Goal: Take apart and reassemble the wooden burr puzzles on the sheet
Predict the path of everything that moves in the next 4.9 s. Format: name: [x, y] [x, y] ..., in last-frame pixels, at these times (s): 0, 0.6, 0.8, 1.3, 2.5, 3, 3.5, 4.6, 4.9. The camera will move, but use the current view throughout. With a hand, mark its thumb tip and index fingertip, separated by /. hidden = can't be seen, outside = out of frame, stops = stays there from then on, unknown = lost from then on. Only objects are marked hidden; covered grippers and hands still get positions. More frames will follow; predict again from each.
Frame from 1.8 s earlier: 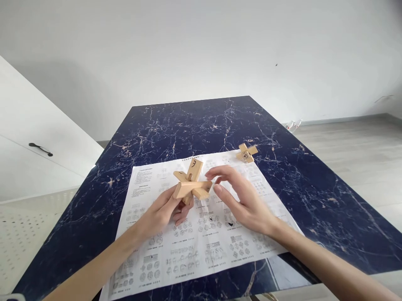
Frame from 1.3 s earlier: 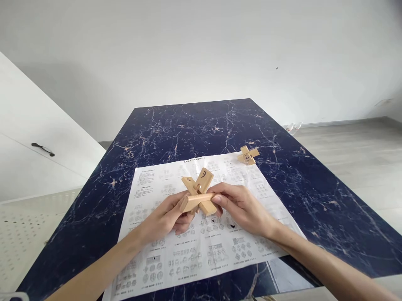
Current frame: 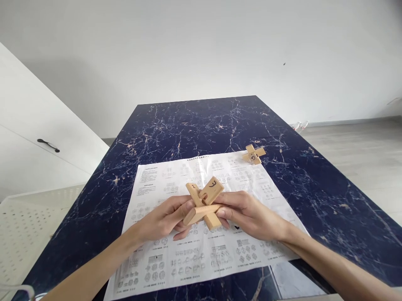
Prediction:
large flat-plank wooden burr puzzle: [203, 204] [203, 199] [204, 201] [205, 199] [220, 176] [277, 177] [269, 178] stops
left hand: [196, 205]/[190, 224] [198, 208]/[198, 223] [200, 209]/[196, 226] [200, 212]/[205, 230] [198, 198]/[204, 224] [183, 183]/[185, 201] [181, 179]/[181, 195] [185, 177]/[186, 186] [186, 179]/[187, 186]
right hand: [213, 209]/[219, 225] [213, 203]/[204, 196] [211, 201]/[207, 201] [211, 197]/[209, 202] [231, 181]/[227, 182] [291, 181]/[294, 177] [283, 192]/[291, 186] [260, 225]/[256, 226] [261, 224]/[256, 226]

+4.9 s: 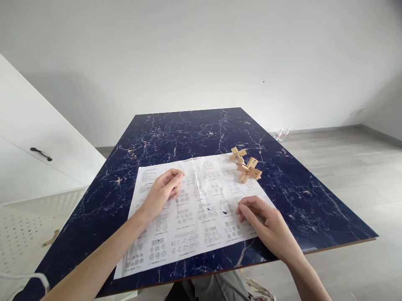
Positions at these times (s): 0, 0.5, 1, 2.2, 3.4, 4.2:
small square-bar wooden burr puzzle: [238, 155] [238, 155] [238, 155] [186, 180] [189, 181] [192, 184]
left hand: [183, 173]/[184, 180] [183, 175]/[181, 184] [183, 173]/[178, 185] [194, 188]/[189, 170] [193, 183]/[194, 173] [187, 178]/[198, 192]
right hand: [241, 205]/[240, 209] [239, 206]/[237, 212] [256, 156]/[255, 158] [190, 177]/[190, 176] [196, 182]/[194, 181] [197, 182]/[194, 180]

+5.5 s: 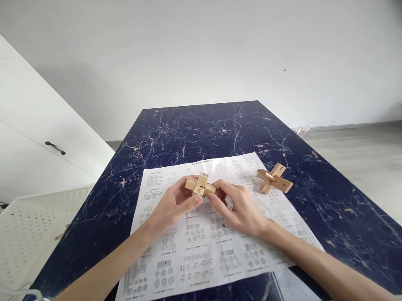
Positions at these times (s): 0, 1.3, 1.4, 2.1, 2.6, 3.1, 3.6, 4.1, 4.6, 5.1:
small square-bar wooden burr puzzle: [200, 186] [204, 191] [204, 191] [199, 186] [200, 188] [203, 197] [202, 195] [202, 192] [202, 190] [202, 188]
left hand: [203, 196]/[206, 181] [212, 212]/[209, 177] [212, 211]/[209, 176] [206, 200]/[198, 169] [203, 200]/[202, 171] [204, 215]/[209, 177] [207, 214]/[208, 177] [210, 209]/[201, 175] [209, 209]/[202, 173] [208, 203]/[205, 175]
right hand: [208, 196]/[215, 203] [214, 188]/[224, 203] [214, 188]/[223, 202] [202, 199]/[208, 207] [207, 199]/[219, 206] [207, 212]/[207, 224] [204, 208]/[209, 220] [206, 199]/[211, 201] [207, 199]/[210, 201] [209, 197]/[212, 200]

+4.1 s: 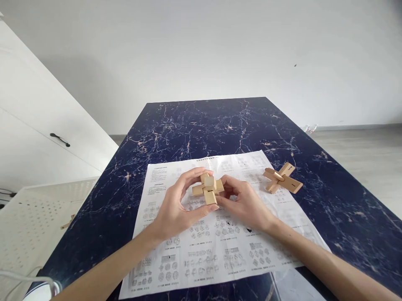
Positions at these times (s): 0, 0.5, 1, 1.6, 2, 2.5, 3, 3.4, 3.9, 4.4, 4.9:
small square-bar wooden burr puzzle: [209, 188] [208, 187] [208, 185] [211, 193] [222, 195] [230, 175] [221, 186] [214, 190] [215, 195] [222, 172] [213, 180]
small notched wooden bar: hidden hidden hidden hidden [216, 212] [183, 171] [180, 168] stops
small notched wooden bar: hidden hidden hidden hidden [206, 193] [216, 173] [206, 183] [206, 189] [208, 195] [174, 169] [171, 182]
left hand: [217, 207]/[209, 171] [216, 206]/[209, 169] [215, 200]/[212, 171] [215, 209]/[217, 176] [217, 221]/[225, 185] [192, 178]/[182, 157] [196, 176]/[198, 192] [207, 187]/[196, 199] [209, 186]/[204, 204] [166, 164]/[166, 180] [168, 170]/[165, 178]
right hand: [212, 196]/[217, 198] [213, 196]/[215, 198] [214, 194]/[218, 197] [211, 214]/[206, 174] [214, 218]/[217, 179] [220, 192]/[228, 165] [211, 206]/[219, 175] [206, 201]/[210, 177] [205, 212]/[210, 179] [213, 184]/[220, 163] [208, 191]/[212, 170]

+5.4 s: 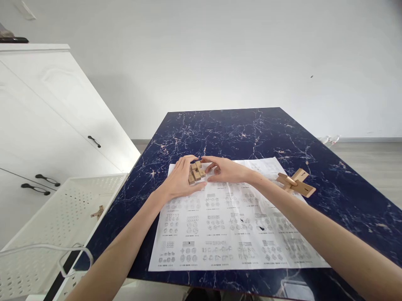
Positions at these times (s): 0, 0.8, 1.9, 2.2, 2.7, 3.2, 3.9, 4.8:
large flat-plank wooden burr puzzle: [295, 183] [295, 183] [293, 181] [245, 184] [227, 193] [228, 196] [229, 197] [223, 183]
small square-bar wooden burr puzzle: [200, 169] [180, 173] [172, 171] stops
small notched wooden bar: [195, 172] [178, 176] [168, 175] stops
small notched wooden bar: [191, 176] [175, 177] [164, 178] stops
left hand: [205, 184]/[201, 160] [187, 176]/[183, 167] [210, 200]/[209, 192] [237, 212]/[227, 164] [237, 221]/[236, 176] [238, 227]/[237, 180] [238, 227]/[237, 181] [229, 201]/[232, 173]
right hand: [208, 178]/[197, 160] [264, 229]/[254, 220] [299, 181]/[303, 199] [264, 182]/[264, 201] [238, 189]/[246, 206] [241, 189]/[247, 209] [243, 192]/[250, 210] [238, 196]/[237, 196]

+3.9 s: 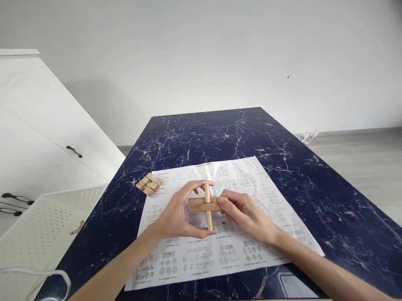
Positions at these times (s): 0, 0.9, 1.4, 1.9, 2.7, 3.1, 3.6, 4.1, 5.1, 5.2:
large flat-plank wooden burr puzzle: [207, 204] [200, 190] [206, 197] [207, 198] [207, 198] [205, 197] [208, 203] [208, 205] [207, 199] [206, 194]
flat wooden plank with T-shaped notch: hidden hidden hidden hidden hidden hidden [202, 204] [202, 207] [205, 209] [205, 212]
left hand: [216, 235]/[214, 186] [202, 210]/[209, 178] [210, 217]/[215, 188] [210, 221]/[215, 191] [214, 226]/[212, 185] [212, 221]/[207, 185] [217, 227]/[208, 183] [216, 229]/[209, 185] [217, 226]/[211, 185] [216, 223]/[210, 183]
right hand: [217, 198]/[228, 216] [214, 202]/[216, 202] [217, 203]/[216, 210] [217, 204]/[217, 210] [217, 205]/[221, 214] [213, 206]/[215, 210] [216, 193]/[227, 214] [217, 197]/[229, 213] [216, 203]/[227, 220] [219, 202]/[231, 221]

